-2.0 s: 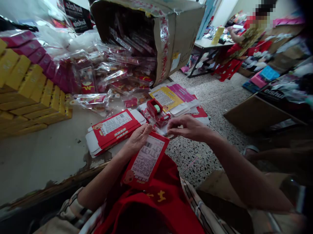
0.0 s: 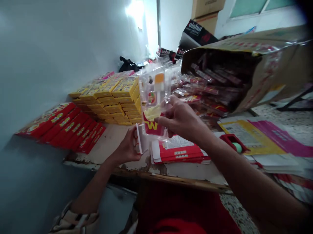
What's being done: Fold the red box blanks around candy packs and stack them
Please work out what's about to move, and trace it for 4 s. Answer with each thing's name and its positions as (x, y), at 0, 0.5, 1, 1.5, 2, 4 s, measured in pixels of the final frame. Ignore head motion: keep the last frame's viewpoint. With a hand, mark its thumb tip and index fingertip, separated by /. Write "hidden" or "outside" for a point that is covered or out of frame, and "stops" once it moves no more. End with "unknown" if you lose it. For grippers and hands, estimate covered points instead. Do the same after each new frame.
red candy box: (140, 138) (153, 143) (148, 142) (128, 144) (127, 146) (165, 178)
clear plastic candy pack: (155, 101) (171, 104) (144, 124) (127, 137) (125, 135) hidden
left hand: (144, 152)/(139, 126) (167, 150)/(144, 129) (160, 149)/(140, 128) (133, 145)/(131, 133) (117, 144)/(112, 138) (164, 156)/(162, 156)
right hand: (156, 119)/(162, 110) (164, 137)/(172, 126) unknown

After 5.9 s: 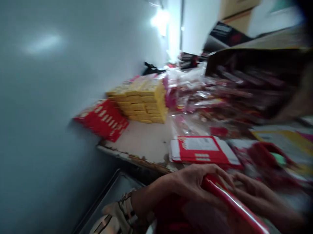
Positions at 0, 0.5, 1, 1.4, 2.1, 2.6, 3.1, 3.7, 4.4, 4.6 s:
red candy box: (230, 205) (81, 102) (123, 100) stops
red candy box: (201, 147) (201, 147) (201, 147) (200, 144) (213, 146) (201, 145) (205, 154) (203, 189) (208, 185) (208, 183)
left hand: (231, 214)/(233, 188) (75, 113)/(78, 106) (153, 129)/(155, 124) (198, 145)/(195, 134) (215, 144)/(210, 145) (214, 140)/(202, 139) (201, 139)/(193, 135) (186, 158)/(187, 151) (200, 157)/(202, 156) (204, 153)/(201, 155)

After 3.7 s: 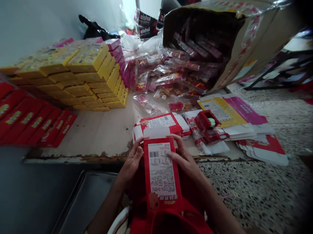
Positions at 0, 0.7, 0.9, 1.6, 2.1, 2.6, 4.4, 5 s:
red candy box: (161, 170) (166, 165) (165, 164) (168, 159) (176, 161) (184, 172) hidden (104, 121)
clear plastic candy pack: (146, 105) (146, 105) (146, 105) (146, 105) (146, 105) (146, 105) (142, 105) (143, 119)
left hand: (143, 146)/(147, 137) (158, 141)/(161, 138) (161, 135)/(160, 137) (166, 132)/(160, 133) (178, 137)/(175, 136) (196, 141)/(187, 144) unknown
right hand: (167, 151)/(166, 137) (174, 141)/(171, 140) (170, 135)/(172, 137) (221, 133)/(215, 125) (223, 128)/(225, 132) (227, 140)/(227, 146) (143, 111)/(140, 103) (137, 113)/(134, 98)

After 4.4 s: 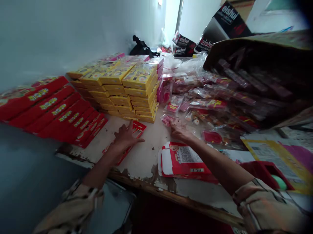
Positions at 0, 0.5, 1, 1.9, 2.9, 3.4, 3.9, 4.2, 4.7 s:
red candy box: hidden (144, 144) (156, 160) (140, 153) (130, 161) (131, 167) (134, 168) (137, 165) outside
clear plastic candy pack: (172, 124) (212, 173) (222, 225) (142, 151) hidden hidden hidden hidden hidden
right hand: (174, 132)/(171, 122) (201, 158)/(191, 132) (203, 195)/(191, 179) (152, 154)/(158, 137) (144, 150)/(146, 132) (139, 154)/(132, 150) (145, 160)/(134, 152) (149, 153)/(137, 152) outside

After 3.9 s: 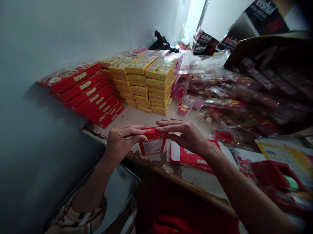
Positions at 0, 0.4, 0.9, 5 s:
red candy box: (152, 141) (153, 141) (191, 193) (122, 117)
left hand: (148, 136)/(146, 131) (149, 144)/(146, 134) (208, 174)/(199, 168) (95, 114)/(92, 108)
right hand: (162, 137)/(154, 128) (164, 133)/(155, 130) outside unknown

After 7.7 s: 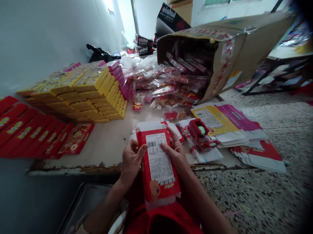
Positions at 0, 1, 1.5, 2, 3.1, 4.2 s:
red candy box: (157, 162) (162, 178) (164, 181) (162, 168) (185, 182) (107, 151)
left hand: (148, 144)/(143, 143) (155, 146)/(156, 149) (161, 158)/(158, 152) (162, 141)/(159, 142) (209, 163)/(197, 158) (80, 159)/(82, 161)
right hand: (163, 143)/(168, 126) (164, 148)/(164, 148) (171, 161)/(169, 152) (205, 137)/(207, 139) (203, 162)/(193, 147) (136, 103)/(139, 103)

